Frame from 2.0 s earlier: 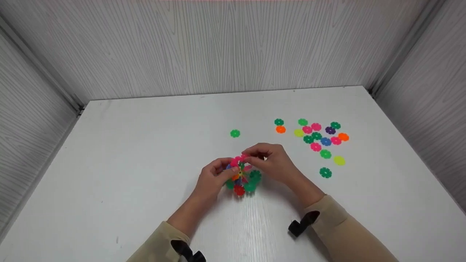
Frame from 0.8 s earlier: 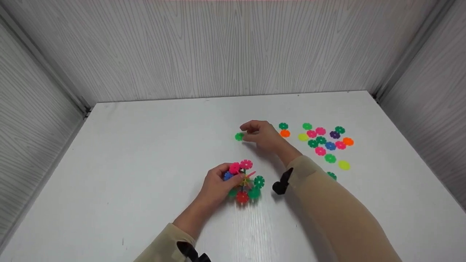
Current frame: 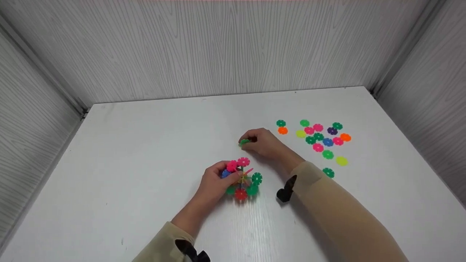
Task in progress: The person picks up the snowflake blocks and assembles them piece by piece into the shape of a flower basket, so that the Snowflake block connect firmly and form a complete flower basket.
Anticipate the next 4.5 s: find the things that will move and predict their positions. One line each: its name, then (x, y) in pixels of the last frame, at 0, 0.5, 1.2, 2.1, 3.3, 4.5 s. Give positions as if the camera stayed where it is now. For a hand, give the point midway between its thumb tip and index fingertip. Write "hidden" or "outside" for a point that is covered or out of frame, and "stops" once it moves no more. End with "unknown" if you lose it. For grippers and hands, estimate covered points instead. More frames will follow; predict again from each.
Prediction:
multicolored snowflake block basket: (242, 179) (242, 179) (237, 176) (238, 178) (239, 179) (239, 156)
light green snowflake block: (244, 142) (266, 140) (253, 153) (245, 158) (243, 162) (253, 148)
left hand: (238, 165) (237, 166) (233, 162) (235, 164) (235, 165) (225, 150)
right hand: (238, 141) (256, 142) (248, 148) (243, 152) (242, 157) (252, 145)

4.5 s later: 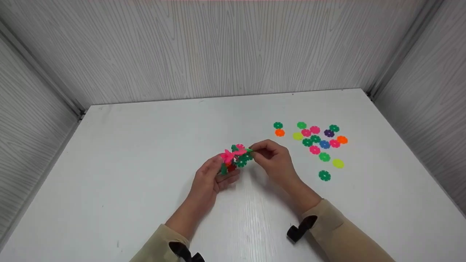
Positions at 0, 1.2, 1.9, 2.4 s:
light green snowflake block: (249, 151) hidden (247, 167) (246, 171)
right hand: (248, 147) (248, 155) (244, 160) (246, 162)

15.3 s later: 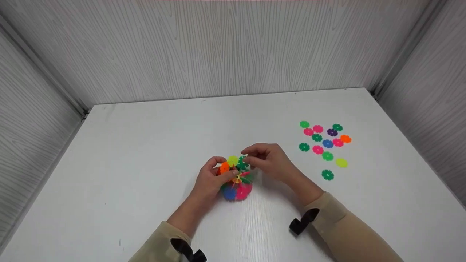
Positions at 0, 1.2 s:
right hand: (240, 153) (266, 135)

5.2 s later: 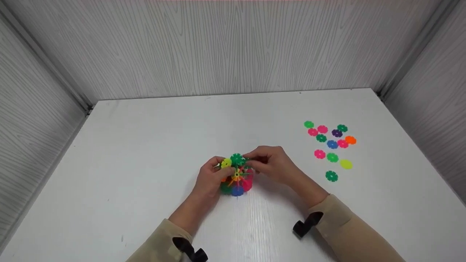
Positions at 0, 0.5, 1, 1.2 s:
orange snowflake block: hidden (225, 176) (236, 187) (236, 185)
yellow snowflake block: (226, 163) (224, 160) (231, 180) (230, 178)
right hand: (240, 158) (245, 153) (244, 153) (249, 147)

